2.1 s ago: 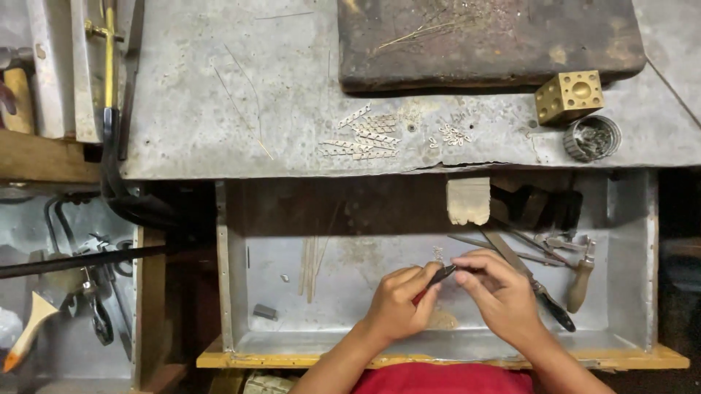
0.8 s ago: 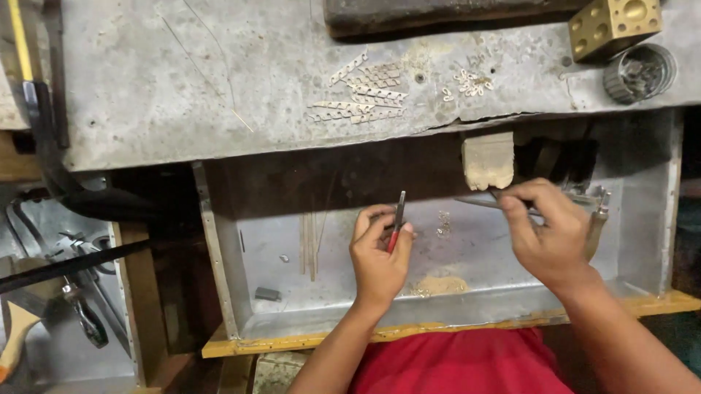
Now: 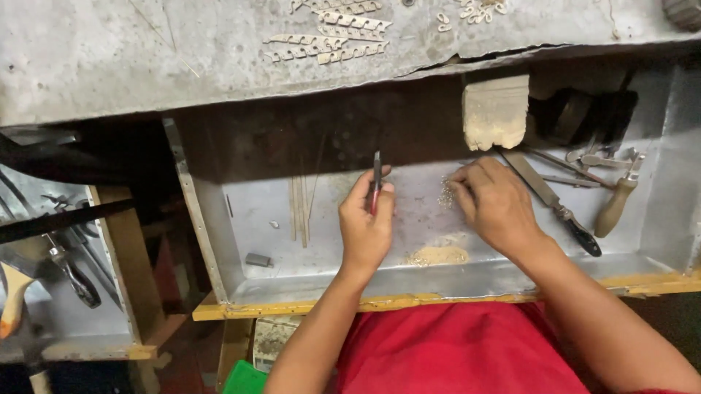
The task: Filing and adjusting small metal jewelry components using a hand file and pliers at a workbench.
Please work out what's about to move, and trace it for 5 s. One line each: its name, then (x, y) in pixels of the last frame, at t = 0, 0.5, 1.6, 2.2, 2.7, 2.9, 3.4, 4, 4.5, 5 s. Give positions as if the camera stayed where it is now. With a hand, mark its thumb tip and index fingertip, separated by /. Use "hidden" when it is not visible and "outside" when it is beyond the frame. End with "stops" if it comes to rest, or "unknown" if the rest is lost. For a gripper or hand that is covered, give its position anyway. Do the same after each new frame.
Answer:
red-handled pliers: (376, 184) (475, 222) (490, 228) (481, 265) (450, 231) (443, 212) (441, 191) (443, 173) stops
flat hand file with dark handle: (548, 198) (548, 198) (548, 198) (548, 198) (545, 192) (542, 189) (558, 200) (566, 256) (551, 229) (555, 226)
small silver jewelry piece: hidden (503, 211) (504, 216) (514, 224) (496, 199) (494, 175) (493, 156) (494, 150) stops
left hand: (389, 191)/(391, 174) (445, 239)/(475, 202) (442, 251)/(493, 211) (459, 268)/(507, 224) (461, 226)/(485, 206) (457, 204)/(481, 184) (442, 190)/(482, 169) (433, 163)/(488, 158) (453, 161)/(497, 158) (444, 158)/(496, 155)
right hand: (453, 184)/(459, 180) (508, 213)/(520, 209) (508, 219)/(526, 194) (513, 228)/(511, 218) (532, 207)/(542, 182) (540, 202)/(547, 168) (556, 219)/(554, 172) (577, 284)/(559, 239) (565, 263)/(553, 211) (579, 272)/(559, 216)

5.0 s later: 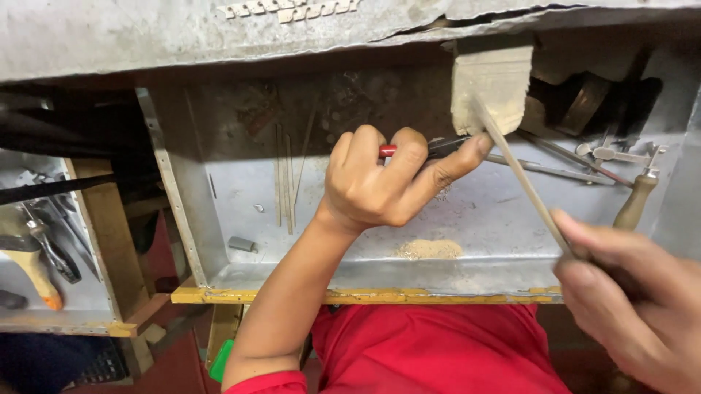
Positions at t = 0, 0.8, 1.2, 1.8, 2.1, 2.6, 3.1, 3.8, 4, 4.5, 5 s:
red-handled pliers: (429, 150) (425, 158) (427, 149) (431, 144) (429, 143) (431, 146) (434, 145) (436, 144) (437, 147) (439, 158) (476, 229)
flat hand file with dark handle: (548, 222) (544, 221) (560, 179) (542, 170) (548, 228) (559, 227) (548, 173) (560, 185) (555, 233) (643, 164) (637, 171)
small silver jewelry piece: (483, 131) (489, 130) (484, 130) (483, 134) (478, 134) (483, 137) (482, 134) (486, 136) (488, 138) (498, 137) (527, 205)
left hand: (431, 139)/(488, 137) (427, 144)/(483, 137) (442, 137)/(480, 137) (450, 144)/(480, 140) (446, 141)/(478, 142) (450, 142)/(478, 143) (454, 148)/(477, 142) (459, 139)/(483, 142) (466, 146)/(486, 147) (450, 159)/(483, 137) (484, 241)/(512, 206)
right hand: (575, 275)/(558, 211) (560, 261)/(557, 217) (577, 232)/(574, 174) (546, 207)/(556, 155) (566, 258)/(557, 222) (578, 263)/(562, 209) (568, 226)/(563, 165) (582, 240)/(578, 179) (572, 275)/(564, 226) (537, 196)/(544, 171) (532, 207)/(533, 193)

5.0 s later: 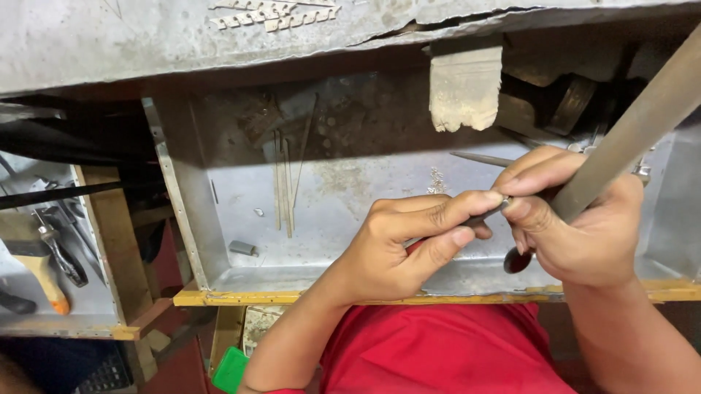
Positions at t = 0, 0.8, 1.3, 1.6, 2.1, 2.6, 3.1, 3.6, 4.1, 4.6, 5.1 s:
red-handled pliers: (460, 224) (424, 158) (424, 154) (424, 156) (446, 222) (459, 231) (449, 235) (448, 234) (453, 235) (460, 236) (432, 157)
flat hand file with dark handle: (605, 164) (529, 240) (549, 195) (520, 199) (605, 161) (611, 186) (604, 163) (589, 157) (588, 155) (597, 160) (537, 228)
small silver jewelry piece: (507, 200) (478, 135) (477, 133) (473, 135) (506, 188) (510, 199) (512, 213) (510, 207) (515, 204) (509, 202) (481, 136)
left hand: (468, 236)/(492, 201) (429, 150)/(470, 140) (456, 139)/(477, 137) (444, 144)/(474, 139) (460, 222)/(486, 193) (469, 233)/(489, 199) (460, 244)/(483, 208) (460, 242)/(481, 200) (469, 244)/(486, 202) (467, 241)/(487, 202) (448, 155)/(472, 140)
right hand: (513, 203)/(515, 190) (547, 269)/(539, 225) (574, 236)/(564, 179) (532, 230)/(537, 192) (514, 200)/(513, 174) (515, 211)/(532, 194) (520, 210)/(508, 201) (514, 206)/(503, 199) (520, 201)/(511, 191) (519, 202)/(510, 189) (553, 260)/(548, 207)

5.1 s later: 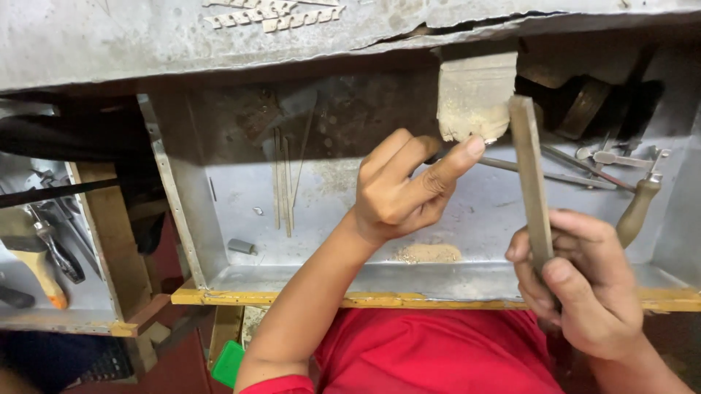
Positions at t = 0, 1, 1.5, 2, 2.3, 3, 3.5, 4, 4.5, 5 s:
red-handled pliers: (433, 160) (437, 151) (433, 150) (428, 148) (433, 148) (433, 148) (434, 150) (433, 148) (433, 146) (430, 153)
flat hand file with dark handle: (540, 235) (530, 244) (541, 234) (525, 165) (543, 236) (530, 205) (554, 239) (559, 223) (525, 192) (480, 164)
left hand: (450, 157)/(475, 143) (451, 154)/(475, 151) (449, 149)/(476, 146) (439, 146)/(477, 144) (452, 140)/(477, 148) (450, 147)/(479, 146) (458, 145)/(482, 148) (451, 145)/(479, 146) (452, 155)/(477, 146) (458, 152)/(472, 152)
right hand: (555, 268)/(552, 213) (550, 278)/(546, 231) (560, 272)/(554, 222) (541, 210)/(537, 165) (556, 272)/(554, 228) (539, 239)/(537, 207) (567, 269)/(560, 233) (575, 253)/(563, 216) (540, 237)/(534, 209) (508, 207)/(493, 176)

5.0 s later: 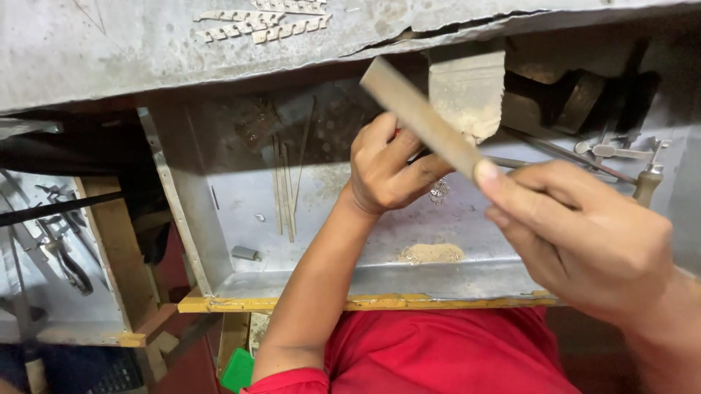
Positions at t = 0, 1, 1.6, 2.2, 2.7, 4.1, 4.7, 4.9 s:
red-handled pliers: (422, 153) (428, 147) (426, 148) (428, 149) (430, 151) (427, 150) (458, 237) (457, 244)
flat hand file with dark handle: (471, 162) (528, 212) (521, 210) (523, 208) (537, 244) (497, 157) (603, 169) (609, 177)
small silver jewelry piece: hidden (474, 141) (473, 140) (474, 142) (479, 145) hidden (524, 213) (521, 221)
left hand: (449, 152)/(463, 151) (449, 142)/(471, 147) (450, 148)/(469, 146) (446, 143)/(471, 148) (456, 146)/(474, 151) (444, 155)/(473, 147) (477, 249)/(497, 212) (477, 259)/(499, 219)
right hand: (501, 204)/(484, 174) (540, 245)/(536, 210) (532, 239)/(530, 213) (534, 239)/(532, 213) (554, 278)/(552, 230) (509, 197)/(507, 161) (533, 219)/(520, 197) (525, 222)/(526, 206)

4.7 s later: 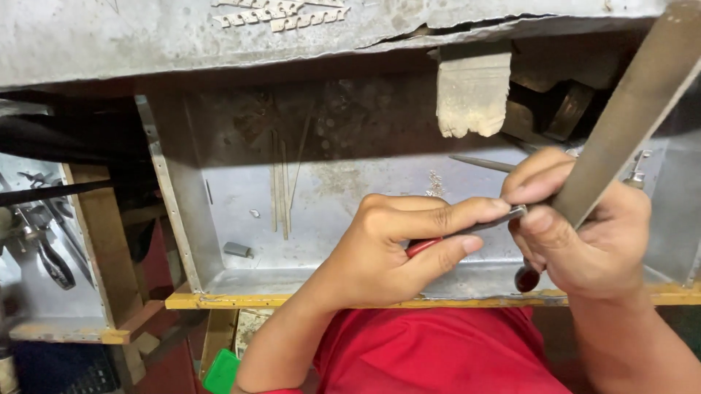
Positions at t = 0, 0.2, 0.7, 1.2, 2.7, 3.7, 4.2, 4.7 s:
red-handled pliers: (460, 231) (459, 237) (459, 212) (431, 159) (431, 160) (443, 187) (465, 233) (438, 182)
flat hand file with dark handle: (597, 170) (602, 177) (573, 189) (528, 238) (522, 226) (617, 172) (613, 179) (565, 200)
small silver jewelry piece: (522, 209) (520, 216) (500, 178) (484, 141) (484, 145) (489, 153) (517, 208) (498, 161)
left hand: (478, 243)/(498, 207) (478, 252)/(500, 213) (453, 201)/(484, 179) (430, 160)/(474, 144) (460, 155)/(482, 151) (440, 172)/(474, 155) (477, 241)/(498, 206) (440, 177)/(479, 162)
right hand: (531, 215)/(518, 195) (523, 217)/(524, 203) (557, 224)/(547, 147) (546, 262)/(536, 218) (530, 257)/(529, 215) (532, 186)/(543, 150) (523, 207)/(531, 199) (558, 230)/(550, 153)

